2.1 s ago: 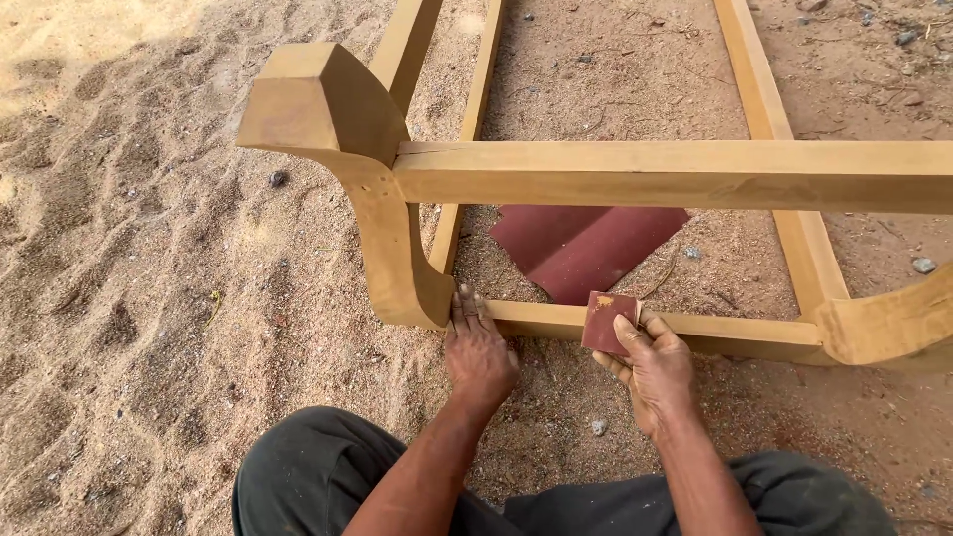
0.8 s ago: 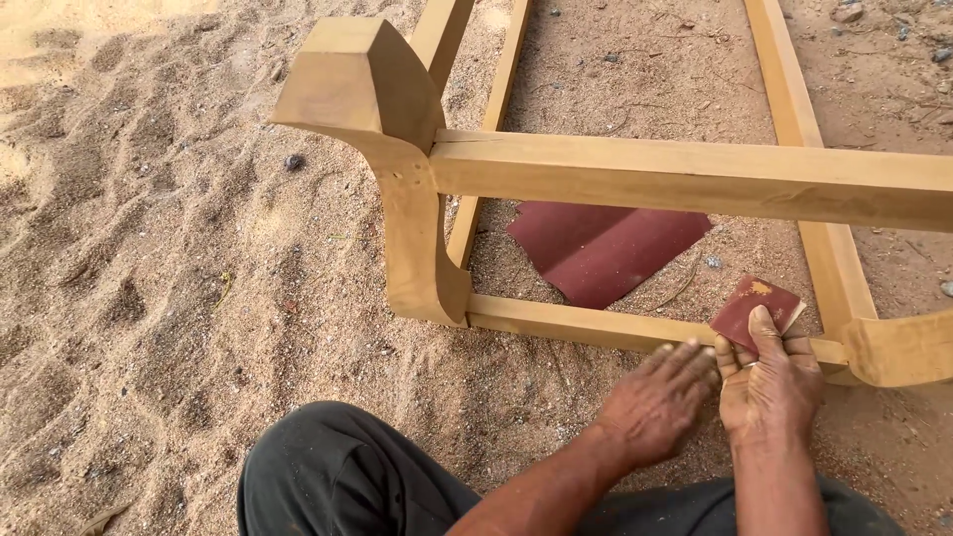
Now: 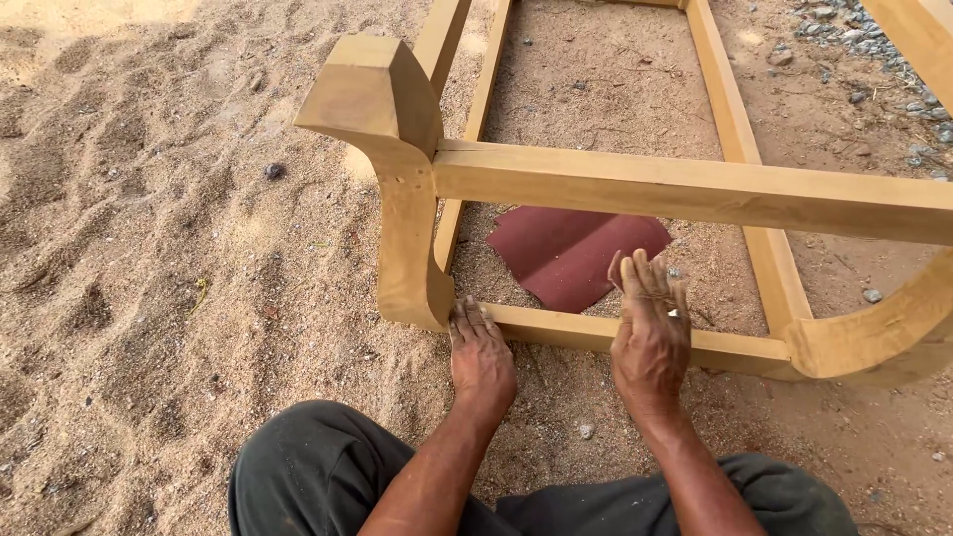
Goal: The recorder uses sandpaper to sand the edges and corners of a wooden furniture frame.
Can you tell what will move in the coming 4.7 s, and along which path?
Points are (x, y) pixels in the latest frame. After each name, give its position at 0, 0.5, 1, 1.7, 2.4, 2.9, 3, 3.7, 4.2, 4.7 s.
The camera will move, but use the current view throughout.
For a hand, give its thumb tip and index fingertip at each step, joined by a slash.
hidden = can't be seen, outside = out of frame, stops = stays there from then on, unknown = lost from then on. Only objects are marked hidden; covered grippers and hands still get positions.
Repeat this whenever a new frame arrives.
small folded maroon sandpaper piece: (625, 274) (625, 312) (777, 307) (685, 318) hidden hidden hidden hidden hidden hidden
left hand: (492, 347)/(483, 306) (536, 369)/(497, 305) (746, 454)/(745, 394) (549, 378)/(516, 305) (480, 301)/(471, 302) (476, 309)/(480, 306) (484, 310)/(483, 306) (491, 302)/(486, 298) stops
right hand: (625, 302)/(620, 268) (626, 326)/(620, 298) (797, 310)/(790, 298) (690, 317)/(697, 313) (501, 320)/(504, 290) (622, 329)/(620, 299) (553, 327)/(539, 290) (611, 322)/(597, 295) (644, 331)/(620, 293) (644, 326)/(628, 301)

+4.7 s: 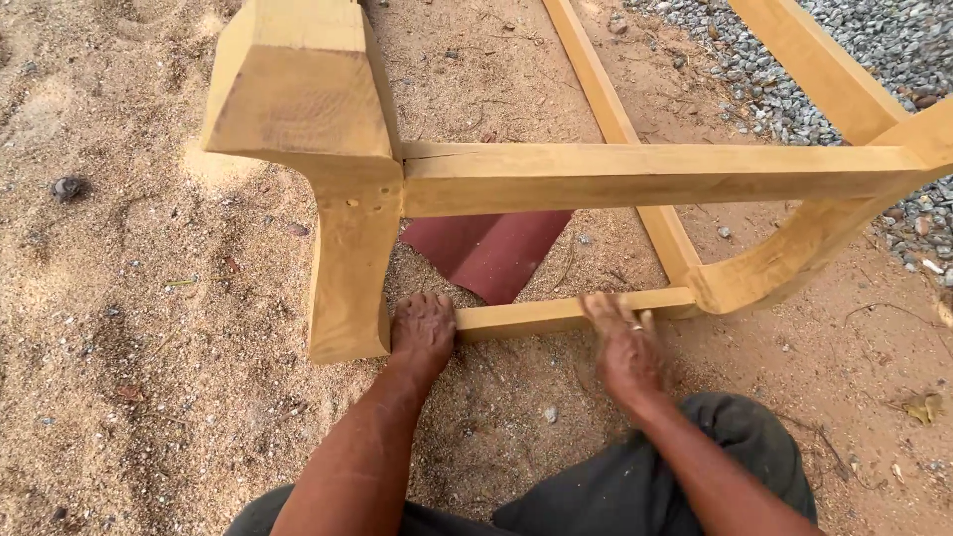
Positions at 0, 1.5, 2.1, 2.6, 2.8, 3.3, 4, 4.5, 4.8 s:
small folded maroon sandpaper piece: hidden hidden hidden hidden (617, 317) (611, 312) (486, 321) (506, 313) (601, 308)
left hand: (439, 321)/(437, 320) (428, 337)/(428, 315) (442, 339)/(436, 319) (446, 346)/(439, 318) (443, 345)/(441, 318) (441, 341)/(439, 318) (456, 346)/(433, 315) (458, 339)/(436, 312) (457, 338)/(439, 319)
right hand: (606, 322)/(582, 299) (591, 321)/(589, 291) (503, 340)/(490, 310) (514, 345)/(496, 319) (614, 333)/(595, 307) (603, 324)/(593, 305) (501, 339)/(491, 307) (520, 328)/(503, 309) (594, 319)/(593, 293)

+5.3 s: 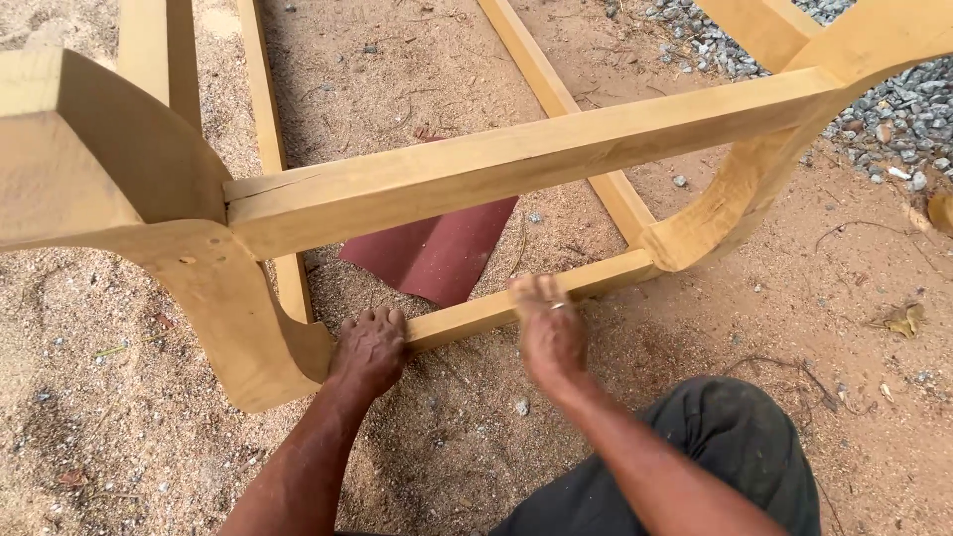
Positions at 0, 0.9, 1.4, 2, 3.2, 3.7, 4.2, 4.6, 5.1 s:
small folded maroon sandpaper piece: (530, 292) (592, 269) (541, 279) (464, 300) (615, 264) (579, 280) (563, 283) (595, 266) (580, 279)
right hand: (523, 297)/(519, 286) (582, 270)/(587, 263) (534, 283)/(528, 272) (477, 314)/(460, 295) (545, 311)/(599, 251) (544, 324)/(573, 267) (531, 331)/(552, 274) (569, 315)/(591, 258) (548, 322)/(574, 265)

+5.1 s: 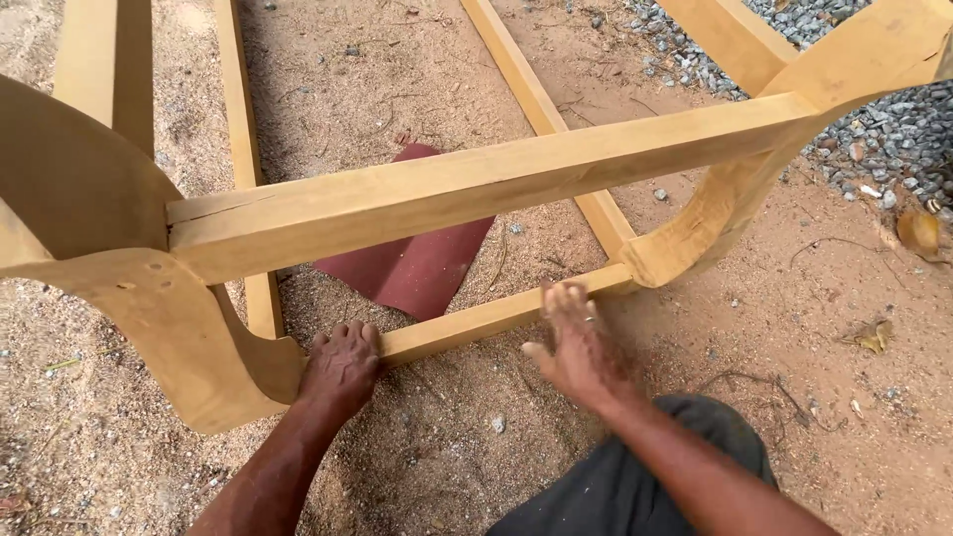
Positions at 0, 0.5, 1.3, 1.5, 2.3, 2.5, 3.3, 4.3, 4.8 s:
small folded maroon sandpaper piece: (560, 299) (512, 311) (592, 283) (454, 320) (402, 360) (412, 358) (390, 369) (538, 300) (596, 273)
left hand: (373, 355)/(368, 353) (368, 350)/(369, 352) (369, 351)/(366, 348) (371, 346)/(370, 344) (364, 363)/(366, 337) (372, 377)/(372, 341) (428, 406)/(405, 350) (621, 297)/(588, 249) (631, 319)/(602, 258)
right hand: (526, 342)/(555, 285) (472, 364)/(503, 298) (578, 334)/(591, 273) (426, 395)/(451, 315) (401, 425)/(401, 348) (409, 415)/(402, 351) (535, 382)/(525, 335) (773, 235)/(772, 225) (724, 77)/(712, 23)

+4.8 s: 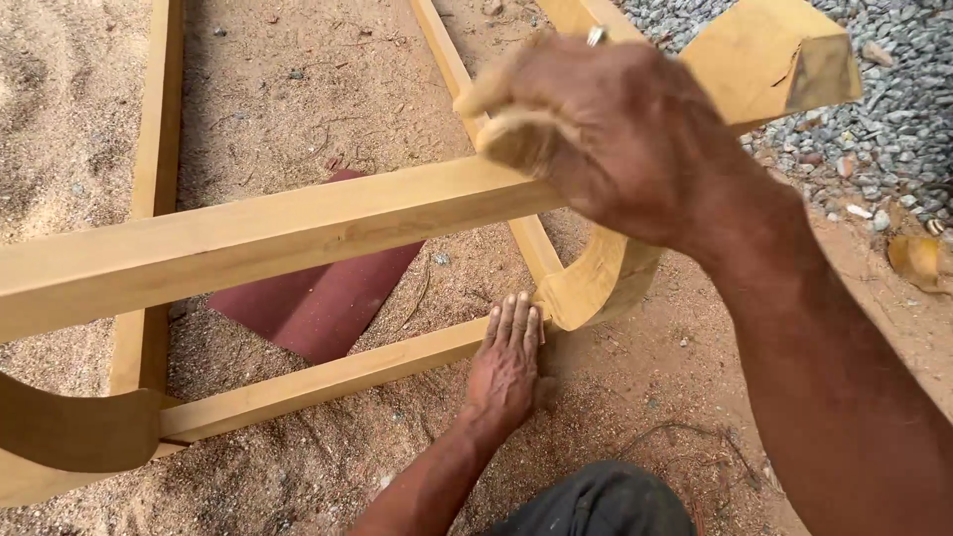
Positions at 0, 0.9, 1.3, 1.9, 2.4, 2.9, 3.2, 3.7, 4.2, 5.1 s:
small folded maroon sandpaper piece: (526, 323) (458, 359) (542, 310) (457, 357) (522, 331) (541, 321) (526, 333) (551, 315) (545, 319) (530, 326)
left hand: (561, 378)/(533, 307) (477, 405)/(464, 335) (523, 331)/(550, 299) (447, 358)/(464, 332) (506, 342)/(524, 321) (523, 336)/(548, 308) (523, 357)/(539, 324) (540, 341)/(554, 309) (548, 339)/(551, 315) (560, 350)/(546, 327)
right hand: (510, 137)/(532, 66) (546, 238)/(559, 142) (547, 229)/(568, 146) (540, 235)/(579, 172) (541, 236)/(568, 161) (547, 234)/(575, 161) (546, 236)/(575, 164) (545, 238)/(571, 161) (538, 240)/(562, 159) (521, 249)/(547, 165)

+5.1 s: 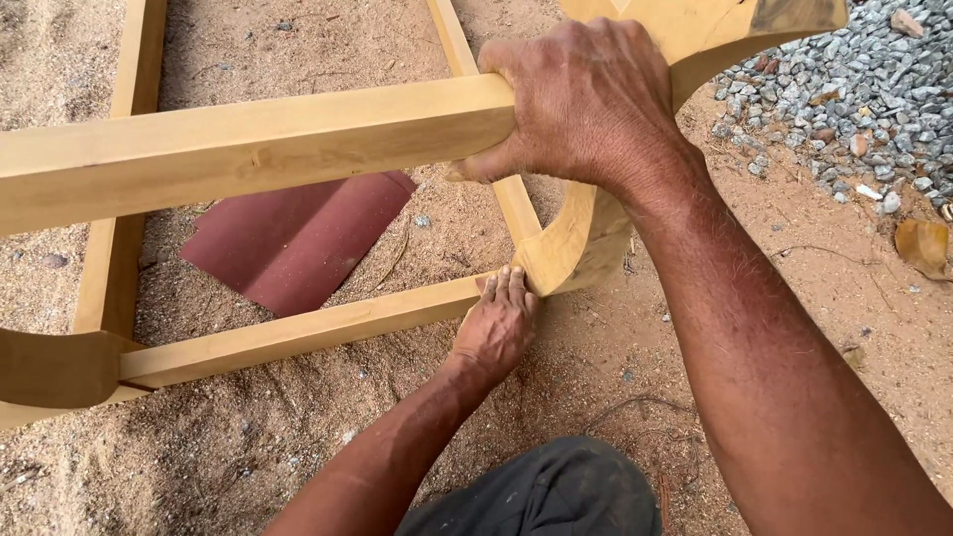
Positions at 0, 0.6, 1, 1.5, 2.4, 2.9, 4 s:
left hand: (526, 312)/(516, 289) (515, 303)/(520, 281) (521, 300)/(513, 278) (519, 294)/(513, 276) (534, 298)/(520, 269) (520, 321)/(508, 312) (507, 285)/(503, 281)

